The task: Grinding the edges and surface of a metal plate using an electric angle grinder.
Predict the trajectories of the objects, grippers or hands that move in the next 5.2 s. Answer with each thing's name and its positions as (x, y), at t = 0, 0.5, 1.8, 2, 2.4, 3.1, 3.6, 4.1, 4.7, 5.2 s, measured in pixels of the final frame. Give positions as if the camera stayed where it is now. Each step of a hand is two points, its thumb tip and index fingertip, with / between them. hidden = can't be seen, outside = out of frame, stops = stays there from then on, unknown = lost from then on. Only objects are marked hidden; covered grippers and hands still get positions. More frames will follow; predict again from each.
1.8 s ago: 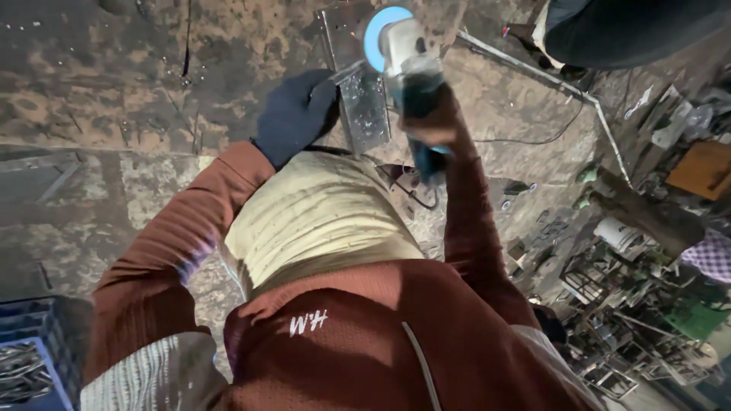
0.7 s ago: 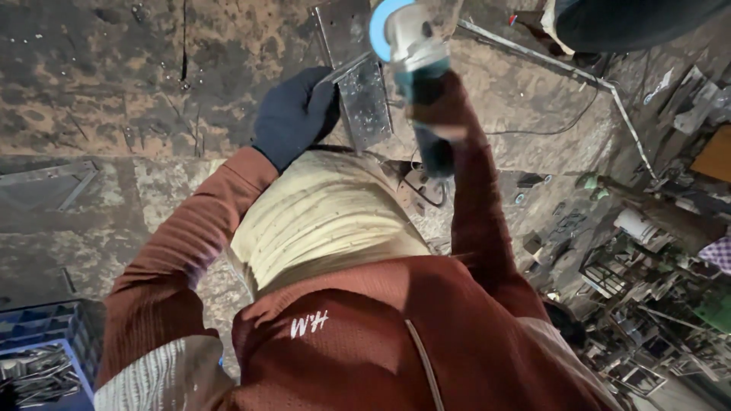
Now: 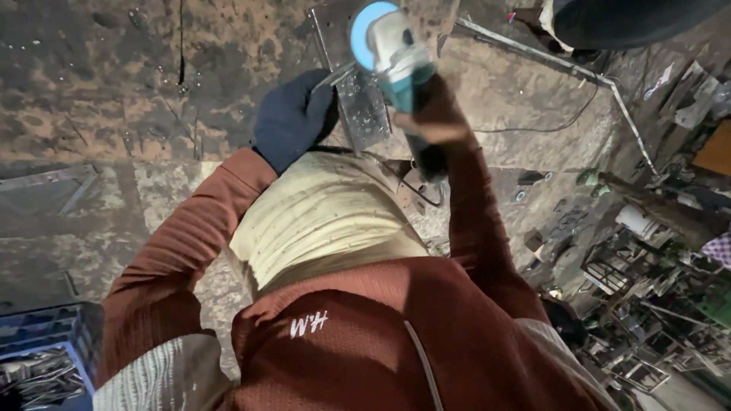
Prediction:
teal angle grinder with blue disc: (405, 80) (406, 76) (403, 124) (397, 120) (402, 116) (394, 119) (402, 103) (394, 116) (403, 105) (396, 116)
tapered steel rod: (338, 74) (336, 72) (360, 57) (346, 70) (343, 78) (340, 77) (346, 67) (342, 69) (347, 68) (343, 74)
left hand: (328, 87)/(332, 76) (323, 83)/(331, 79) (332, 87)/(337, 70) (335, 94)/(336, 74) (337, 95)/(336, 74) (334, 92)/(337, 73) (331, 86)/(337, 76) (329, 87)/(340, 86) (332, 87)/(340, 105) (331, 85)/(339, 106)
right hand: (395, 115)/(402, 75) (395, 114)/(407, 69) (393, 159)/(399, 122) (387, 155)/(393, 110) (391, 150)/(401, 100) (384, 157)/(385, 114) (386, 135)/(399, 99) (387, 151)/(387, 109) (387, 140)/(395, 99) (386, 154)/(391, 113)

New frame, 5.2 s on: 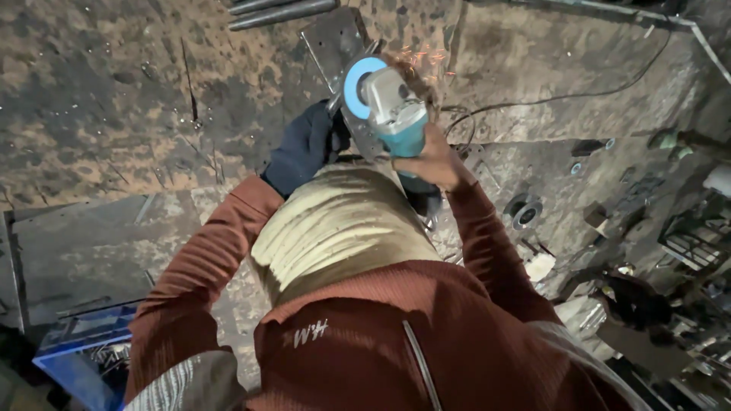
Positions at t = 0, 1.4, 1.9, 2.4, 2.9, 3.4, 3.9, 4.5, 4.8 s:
teal angle grinder with blue disc: (400, 127) (407, 110) (420, 105) (406, 133) (393, 138) (393, 130) (395, 144) (393, 126) (395, 125)
tapered steel rod: (337, 99) (338, 87) (339, 81) (325, 85) (316, 93) (317, 91) (326, 79) (309, 96) (312, 93)
left hand: (325, 113)/(338, 129) (317, 112)/(336, 132) (315, 105)/(332, 130) (300, 102)/(301, 84) (301, 100)/(304, 90) (298, 92)/(305, 108) (304, 93)/(295, 85) (301, 105)/(297, 92) (296, 102)/(296, 90)
right hand: (394, 165)/(394, 124) (398, 147)/(407, 115) (411, 139)/(411, 112) (397, 169)/(408, 134) (386, 171)/(391, 129) (386, 166)/(393, 119) (391, 179)/(387, 146) (389, 163)/(394, 133) (391, 161)/(404, 123)

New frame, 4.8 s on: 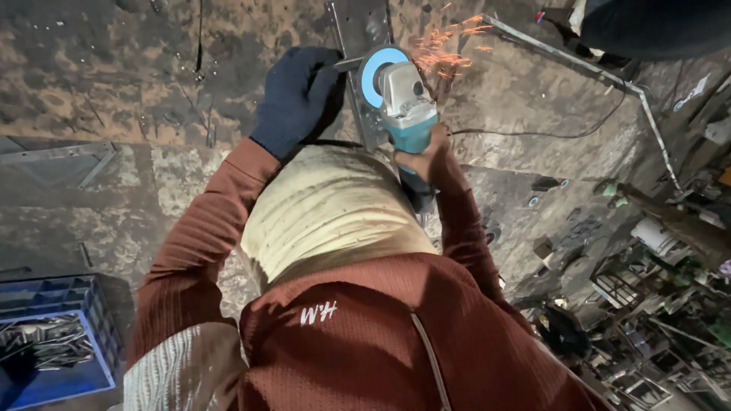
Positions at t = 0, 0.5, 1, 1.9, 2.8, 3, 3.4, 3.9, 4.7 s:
teal angle grinder with blue disc: (409, 120) (402, 122) (417, 127) (409, 114) (411, 118) (412, 112) (412, 111) (422, 100) (422, 119)
tapered steel rod: (348, 64) (358, 48) (362, 57) (349, 62) (360, 60) (358, 59) (355, 56) (232, 8) outside
left hand: (331, 69)/(332, 58) (329, 68)/(325, 51) (340, 72)/(339, 55) (323, 58)/(328, 56) (337, 68)/(333, 61) (333, 63)/(336, 63) (328, 49)/(337, 87) (223, 19)/(251, 52) outside
right hand: (399, 155)/(417, 120) (393, 156)/(405, 127) (403, 162)/(404, 135) (397, 146)/(401, 118) (398, 150)/(401, 119) (398, 144)/(415, 101) (399, 143)/(412, 106) (408, 130)/(416, 105) (404, 150)/(408, 123)

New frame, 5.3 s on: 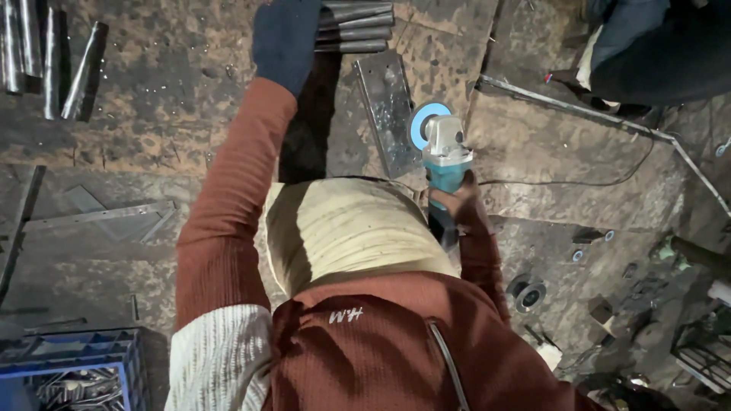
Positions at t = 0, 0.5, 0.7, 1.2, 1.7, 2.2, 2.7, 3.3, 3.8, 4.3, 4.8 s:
teal angle grinder with blue disc: (447, 167) (454, 168) (453, 165) (458, 162) (453, 155) (461, 130) (447, 128) (455, 110) (449, 110) (436, 119) (429, 130)
tapered steel rod: hidden (307, 88) (329, 91) (383, 109) (392, 109) (399, 110) (391, 119) (395, 114) (394, 114) (388, 121) (384, 126)
left hand: (311, 6)/(311, 13) (319, 90)/(306, 69) (330, 106)/(317, 87) (362, 135)/(365, 138) (371, 129)/(377, 144) (377, 128)/(379, 147) (379, 131)/(377, 151) stops
right hand: (432, 192)/(440, 169) (437, 192)/(441, 168) (436, 192)/(440, 170) (439, 189)/(448, 162) (440, 181)/(443, 161) (447, 161)/(462, 132) (439, 158)/(450, 114) (443, 138)/(454, 100) (442, 132)/(447, 102) (433, 146)/(442, 113) (420, 163)/(428, 118)

